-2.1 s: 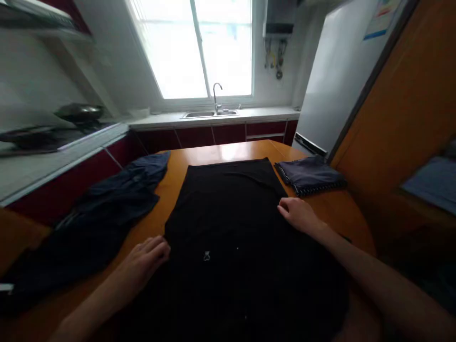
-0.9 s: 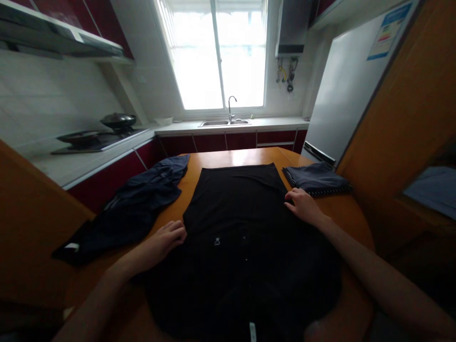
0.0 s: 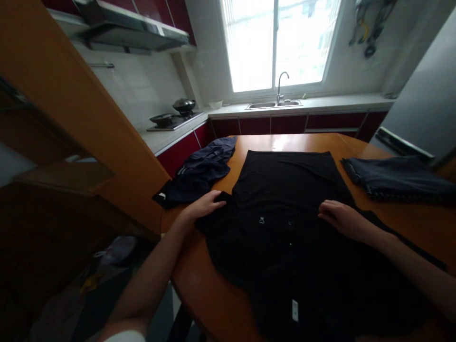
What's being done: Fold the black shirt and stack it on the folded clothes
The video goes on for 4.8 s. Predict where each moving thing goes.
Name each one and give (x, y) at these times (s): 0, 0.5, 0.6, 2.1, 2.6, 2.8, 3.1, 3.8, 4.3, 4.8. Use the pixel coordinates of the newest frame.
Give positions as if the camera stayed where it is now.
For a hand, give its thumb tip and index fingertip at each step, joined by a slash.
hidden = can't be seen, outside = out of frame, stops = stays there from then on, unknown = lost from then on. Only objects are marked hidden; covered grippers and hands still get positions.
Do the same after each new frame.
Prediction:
black polo shirt: (289, 219) (284, 219) (285, 219) (276, 221) (277, 221) (279, 219) (282, 216) (284, 213) (283, 206) (286, 209)
left hand: (228, 202)/(225, 202) (216, 211)/(215, 202) (215, 219)/(219, 205) (247, 156)/(245, 152) (247, 154)/(244, 153) (246, 152)/(244, 152) (245, 150)/(243, 150) (252, 146)/(250, 141) (289, 166)/(287, 159) (285, 159)/(286, 153)
right hand: (320, 215)/(324, 219) (319, 219)/(319, 222) (323, 247)/(320, 244) (323, 157)/(322, 153) (323, 158)/(328, 157) (327, 150)/(329, 148) (321, 146)/(328, 147) (323, 141)/(325, 136) (304, 162)/(312, 157) (287, 158)/(288, 152)

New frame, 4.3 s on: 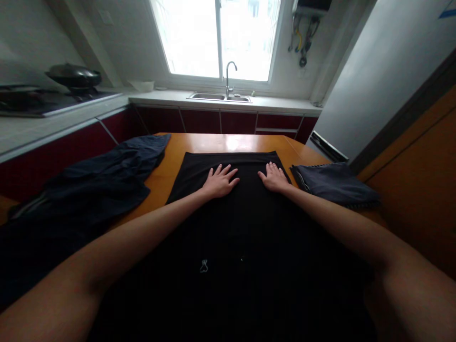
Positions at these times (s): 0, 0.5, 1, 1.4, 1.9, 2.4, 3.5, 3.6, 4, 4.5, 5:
black polo shirt: (237, 233) (240, 234) (240, 236) (238, 232) (238, 237) (238, 243) (243, 248) (243, 249) (248, 262) (246, 281) (235, 252)
left hand: (240, 180)/(238, 170) (236, 171)/(237, 161) (238, 165)/(239, 156) (202, 161)/(197, 154) (161, 319)/(174, 312) (147, 319)/(154, 327) (199, 281)/(216, 255) (199, 281)/(216, 254) outside unknown
right hand: (257, 173)/(265, 166) (238, 169)/(239, 160) (244, 162)/(245, 155) (267, 162)/(272, 156) (280, 249)/(275, 252) (281, 261)/(271, 259) (354, 264)/(353, 253) (356, 265)/(354, 252) outside/(351, 318) outside (306, 213)/(306, 210)

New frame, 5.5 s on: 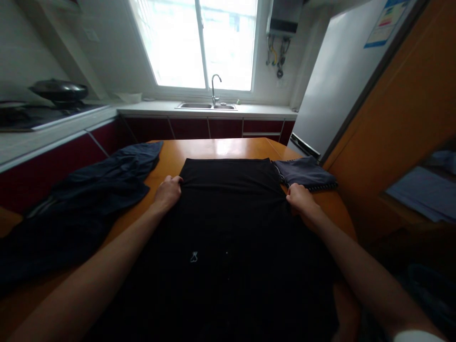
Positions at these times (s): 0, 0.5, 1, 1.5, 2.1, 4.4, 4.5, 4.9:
black polo shirt: (227, 234) (227, 233) (228, 234) (229, 232) (230, 232) (225, 234) (224, 230) (224, 224)
left hand: (179, 182)/(182, 181) (200, 188)/(203, 182) (200, 188)/(202, 181) (200, 187)/(202, 180) (193, 184)/(190, 177) (183, 160)/(179, 156) (181, 159)/(177, 156) (213, 166)/(214, 159)
right hand: (290, 197)/(288, 195) (290, 210)/(292, 212) (297, 223)/(301, 225) (294, 210)/(291, 206) (269, 198)/(271, 188) unknown

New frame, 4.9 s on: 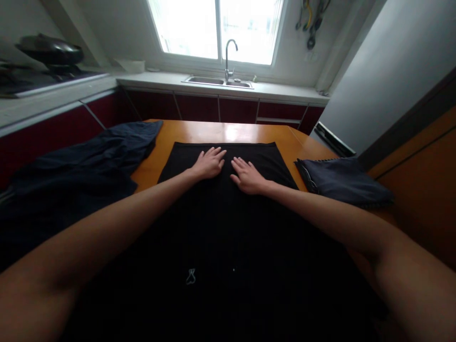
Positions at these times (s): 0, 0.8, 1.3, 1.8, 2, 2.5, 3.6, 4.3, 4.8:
black polo shirt: (231, 236) (233, 233) (237, 232) (232, 232) (228, 233) (233, 232) (240, 234) (237, 234) (235, 234)
left hand: (222, 159)/(223, 150) (227, 161)/(226, 152) (226, 160)/(226, 152) (281, 180)/(288, 173) (275, 163)/(277, 158) (269, 146)/(268, 143) (279, 164)/(283, 157) (279, 177)/(279, 164) (236, 161)/(235, 151)
right hand: (235, 170)/(235, 157) (247, 190)/(252, 174) (272, 191)/(285, 178) (273, 191)/(284, 178) (273, 191)/(283, 177) (270, 190)/(280, 173) (272, 191)/(283, 177) stops

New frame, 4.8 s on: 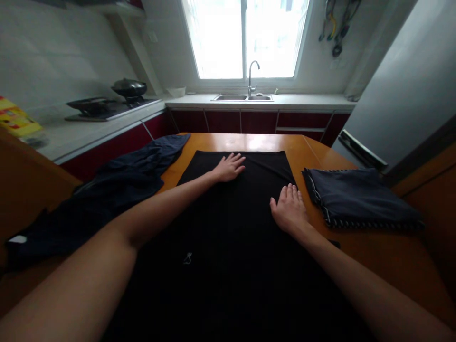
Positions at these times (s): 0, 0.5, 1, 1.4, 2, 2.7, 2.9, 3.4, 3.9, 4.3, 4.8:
black polo shirt: (235, 234) (233, 233) (240, 238) (240, 237) (232, 232) (225, 239) (226, 241) stops
left hand: (243, 167)/(244, 158) (269, 192)/(272, 180) (269, 191)/(272, 180) (268, 190)/(271, 178) (266, 187)/(270, 177) (275, 304)/(304, 295) (281, 310)/(296, 306) (285, 307)/(293, 305) (286, 292)/(303, 263) (285, 288)/(293, 287) (238, 288)/(242, 278)
right hand: (273, 199)/(286, 187) (271, 178)/(273, 172) (273, 156)/(279, 151) (275, 163)/(277, 153) (255, 296)/(254, 247) (316, 233)/(316, 230) (320, 247)/(317, 242) (328, 259)/(316, 247) (328, 253)/(333, 245) (336, 230)/(341, 242) (318, 233)/(315, 236)

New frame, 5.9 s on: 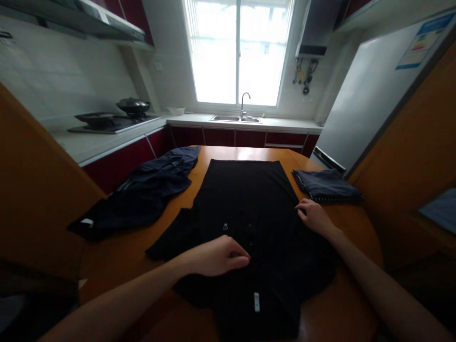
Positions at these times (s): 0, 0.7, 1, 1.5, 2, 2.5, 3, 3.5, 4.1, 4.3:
left hand: (248, 260)/(252, 260) (228, 220)/(229, 224) (224, 217)/(225, 220) (223, 218)/(224, 222) (220, 220)/(221, 224) (220, 210)/(218, 199) (217, 206)/(213, 195) (238, 208)/(239, 197) (228, 176)/(226, 170) (246, 177)/(245, 171)
right hand: (298, 210)/(295, 210) (295, 208)/(295, 209) (297, 206)/(295, 206) (294, 195)/(293, 199) (278, 177)/(278, 174) (278, 178)/(276, 172) (265, 186)/(266, 180) (249, 202)/(252, 191) (269, 176)/(273, 171) (250, 176)/(250, 171)

